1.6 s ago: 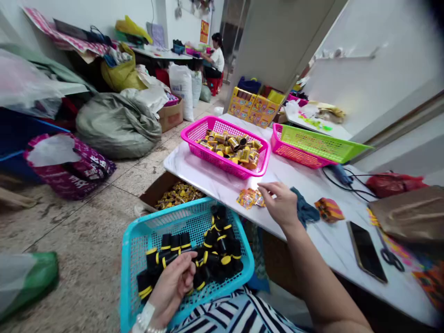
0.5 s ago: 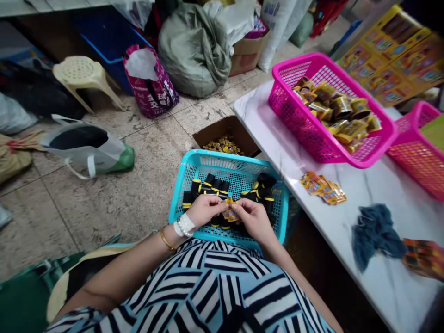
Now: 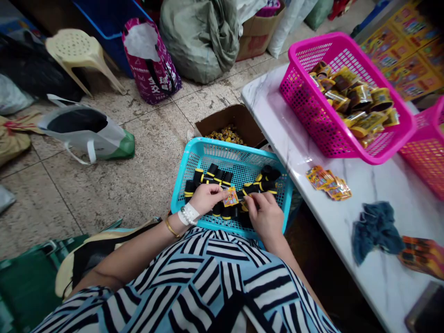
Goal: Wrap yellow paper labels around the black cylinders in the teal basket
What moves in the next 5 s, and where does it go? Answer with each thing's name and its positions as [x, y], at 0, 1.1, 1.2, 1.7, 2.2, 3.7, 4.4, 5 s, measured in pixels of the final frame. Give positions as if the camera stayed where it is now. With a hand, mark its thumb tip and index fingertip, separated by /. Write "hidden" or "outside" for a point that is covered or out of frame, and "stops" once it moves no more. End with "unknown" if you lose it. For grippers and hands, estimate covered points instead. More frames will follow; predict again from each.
yellow printed label: [230, 196] [230, 195] [229, 196] [214, 194] [207, 191] [214, 191] [221, 192] [221, 189]
black cylinder with yellow rim: hidden hidden hidden hidden [238, 176] [222, 197] [232, 196] [234, 194]
left hand: [232, 192]/[225, 202] [224, 190]/[226, 193] [226, 192]/[228, 193] [214, 194]/[211, 196] [207, 190]/[204, 194] [213, 192]/[211, 196] [222, 189]/[219, 191] [220, 189]/[219, 179]
right hand: [248, 197]/[250, 197] [241, 192]/[240, 206] [238, 194]/[237, 206] [228, 177]/[234, 182] [232, 180]/[237, 174] [222, 202]/[218, 195] [230, 200]/[225, 184] [230, 199]/[233, 189]

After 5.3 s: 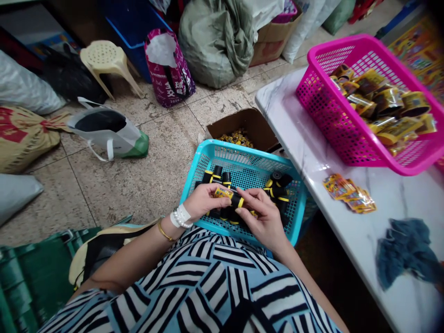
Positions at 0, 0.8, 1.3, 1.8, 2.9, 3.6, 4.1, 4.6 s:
yellow printed label: [225, 194] [239, 197] [242, 193] [245, 193] [246, 205] [242, 199] [242, 197] [242, 213]
black cylinder with yellow rim: [235, 200] [241, 197] [244, 194] [246, 193] [247, 206] [243, 200] [244, 198] [243, 214]
left hand: [234, 202]/[233, 194] [242, 189]/[243, 196] [243, 188]/[245, 187] [245, 196]/[243, 188] [248, 212]/[251, 201] [247, 207]/[248, 199] [246, 204]/[246, 196] [242, 211]/[247, 207]
right hand: [239, 208]/[236, 188] [247, 206]/[246, 192] [250, 201]/[251, 188] [253, 200]/[252, 193] [256, 204]/[251, 203] [248, 205]/[249, 196] [249, 209]/[252, 198] [249, 220]/[250, 213]

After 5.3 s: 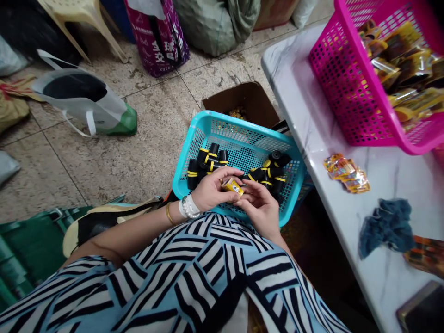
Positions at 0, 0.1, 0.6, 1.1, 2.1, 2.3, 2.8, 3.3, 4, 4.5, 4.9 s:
yellow printed label: [232, 187] [232, 185] [232, 191] [234, 198] [327, 138] [346, 126] [406, 87] stops
black cylinder with yellow rim: [234, 188] [233, 186] [233, 192] [235, 198] [331, 140] [351, 128] [411, 90] stops
yellow printed label: hidden hidden hidden hidden [254, 203] [254, 203] [250, 204] [247, 204] [244, 195] [242, 198] [236, 199]
left hand: [240, 197]/[241, 174] [240, 195]/[241, 175] [239, 190]/[237, 189] [236, 191]/[237, 192] [236, 207]/[242, 201] [238, 209]/[241, 203] [237, 200]/[233, 195] [245, 206]/[239, 196] [230, 197]/[230, 199] [226, 200]/[229, 202] [233, 205]/[234, 203]
right hand: [238, 201]/[245, 182] [239, 199]/[245, 184] [236, 204]/[239, 190] [243, 208]/[244, 193] [344, 171]/[351, 163] [426, 130]/outside [249, 193]/[250, 184] [250, 197]/[252, 188] [247, 195]/[244, 205] [249, 196]/[243, 207] [242, 202]/[241, 215]

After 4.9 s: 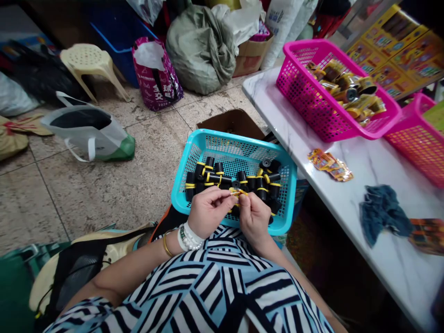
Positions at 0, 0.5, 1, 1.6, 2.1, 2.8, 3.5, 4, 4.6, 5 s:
yellow printed label: [237, 193] [224, 193] [222, 193] [226, 190] [229, 193] [230, 194] [226, 196] [235, 197] stops
black cylinder with yellow rim: hidden hidden [247, 167] [243, 192] [241, 198] [241, 199] [236, 197] [237, 198] stops
left hand: [234, 197]/[235, 198] [222, 192]/[220, 195] [221, 188]/[217, 192] [225, 189]/[224, 190] [227, 190]/[226, 192] [229, 190]/[226, 192] [235, 198]/[231, 197] [248, 199]/[244, 199] [245, 202]/[243, 196] [241, 195]/[239, 198]
right hand: [242, 197]/[244, 212] [238, 181]/[239, 188] [242, 172]/[245, 166] [239, 197]/[239, 183] [237, 201]/[232, 187] [234, 204]/[234, 186] [242, 206]/[239, 184] [243, 206]/[241, 196] [245, 207]/[246, 196] [246, 207]/[249, 197]

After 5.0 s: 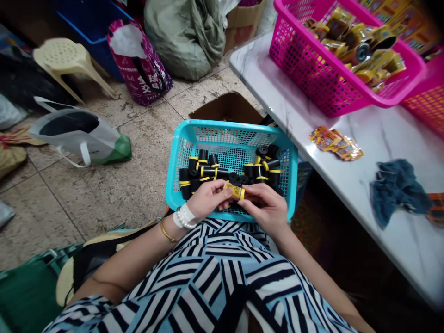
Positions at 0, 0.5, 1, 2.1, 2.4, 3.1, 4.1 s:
left hand: [236, 188]/[235, 191] [240, 192]/[238, 189] [237, 188]/[236, 198] [243, 198]/[242, 190] [234, 183]/[235, 192] [241, 202]/[242, 188] [239, 196]/[237, 198]
right hand: [242, 200]/[244, 189] [247, 192]/[242, 188] [241, 201]/[239, 195] [244, 200]/[243, 189] [244, 201]/[243, 189] [246, 201]/[246, 191] [244, 205]/[241, 194]

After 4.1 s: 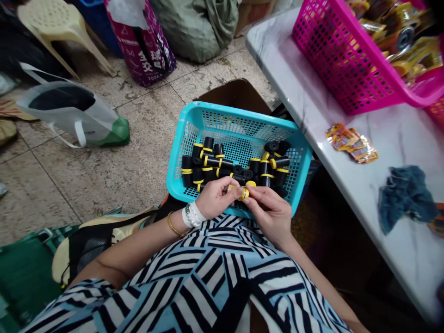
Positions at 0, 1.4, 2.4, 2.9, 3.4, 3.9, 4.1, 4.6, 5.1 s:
yellow printed label: [238, 191] [239, 189] [244, 190] [244, 188] [246, 186] [241, 185] [244, 184] [253, 201] [279, 235]
black cylinder with yellow rim: [240, 191] [241, 190] [245, 190] [246, 189] [247, 187] [243, 186] [245, 184] [256, 202] [282, 236]
left hand: [244, 190]/[241, 192] [245, 190]/[242, 189] [247, 199]/[247, 187] [244, 183]/[241, 187] [246, 192]/[248, 182] [245, 189]/[245, 181] [247, 193]/[251, 182] [254, 215]/[256, 185] [271, 245]/[251, 228]
right hand: [248, 200]/[246, 188] [244, 201]/[246, 187] [250, 200]/[253, 186] [251, 198]/[249, 180] [251, 192]/[251, 186] [248, 193]/[251, 181] [251, 189]/[250, 183] [266, 209]/[260, 199] [286, 262]/[296, 235]

